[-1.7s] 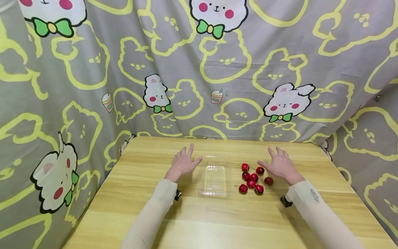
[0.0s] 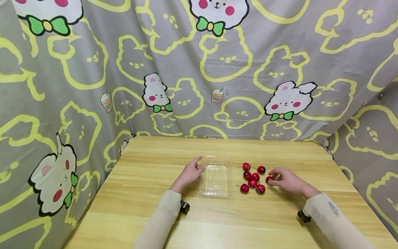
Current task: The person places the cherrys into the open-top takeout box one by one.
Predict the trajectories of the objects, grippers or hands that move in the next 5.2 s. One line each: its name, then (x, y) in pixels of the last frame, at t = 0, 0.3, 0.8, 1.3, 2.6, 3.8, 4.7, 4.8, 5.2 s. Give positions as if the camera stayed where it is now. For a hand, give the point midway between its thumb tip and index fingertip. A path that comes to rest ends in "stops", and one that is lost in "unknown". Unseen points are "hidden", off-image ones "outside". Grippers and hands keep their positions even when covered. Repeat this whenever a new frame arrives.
red cherry: (269, 180) (270, 180) (270, 180) (274, 175) (246, 162) (217, 166) (214, 168) stops
right hand: (270, 180) (269, 181) (270, 182) (274, 177) (246, 165) (217, 169) (213, 170) stops

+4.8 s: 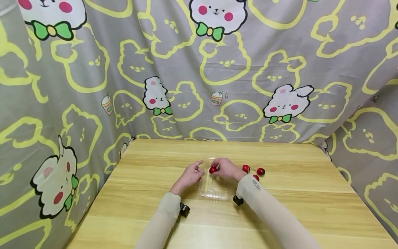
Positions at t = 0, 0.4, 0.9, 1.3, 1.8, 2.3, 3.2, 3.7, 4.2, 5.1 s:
right hand: (212, 172) (212, 173) (212, 172) (212, 170) (212, 170) (212, 170) (212, 169) (211, 169) (210, 168) (224, 161)

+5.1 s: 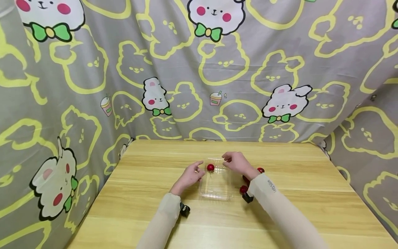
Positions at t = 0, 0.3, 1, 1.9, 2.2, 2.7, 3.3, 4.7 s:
red cherry: (261, 170) (261, 170) (261, 170) (260, 171) (262, 169) (261, 163) (253, 160) (222, 167)
right hand: (223, 161) (238, 158) (261, 165) (261, 171) (262, 171) (262, 164) (254, 160) (222, 170)

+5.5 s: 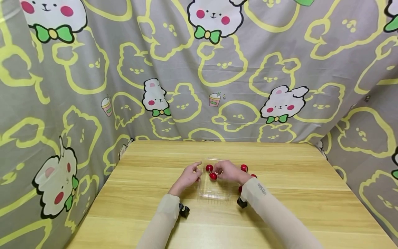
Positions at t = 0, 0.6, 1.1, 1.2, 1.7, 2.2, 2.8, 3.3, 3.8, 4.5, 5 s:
right hand: (216, 176) (212, 177) (210, 178) (210, 177) (210, 176) (209, 176) (209, 176) (213, 172) (232, 168) (254, 181) (258, 187)

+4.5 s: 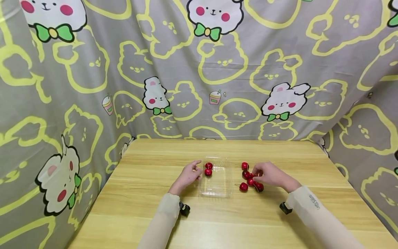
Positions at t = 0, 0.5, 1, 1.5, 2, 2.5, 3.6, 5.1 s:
red cherry: (259, 187) (259, 187) (258, 186) (259, 185) (262, 181) (257, 173) (228, 170) (210, 176)
right hand: (255, 179) (259, 185) (258, 188) (259, 189) (261, 184) (256, 177) (226, 174) (210, 179)

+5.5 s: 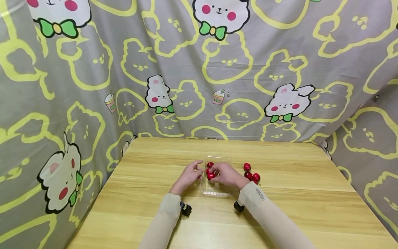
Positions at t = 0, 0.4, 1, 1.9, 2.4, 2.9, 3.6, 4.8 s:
right hand: (210, 179) (210, 180) (210, 180) (212, 180) (212, 180) (212, 180) (217, 174) (254, 172)

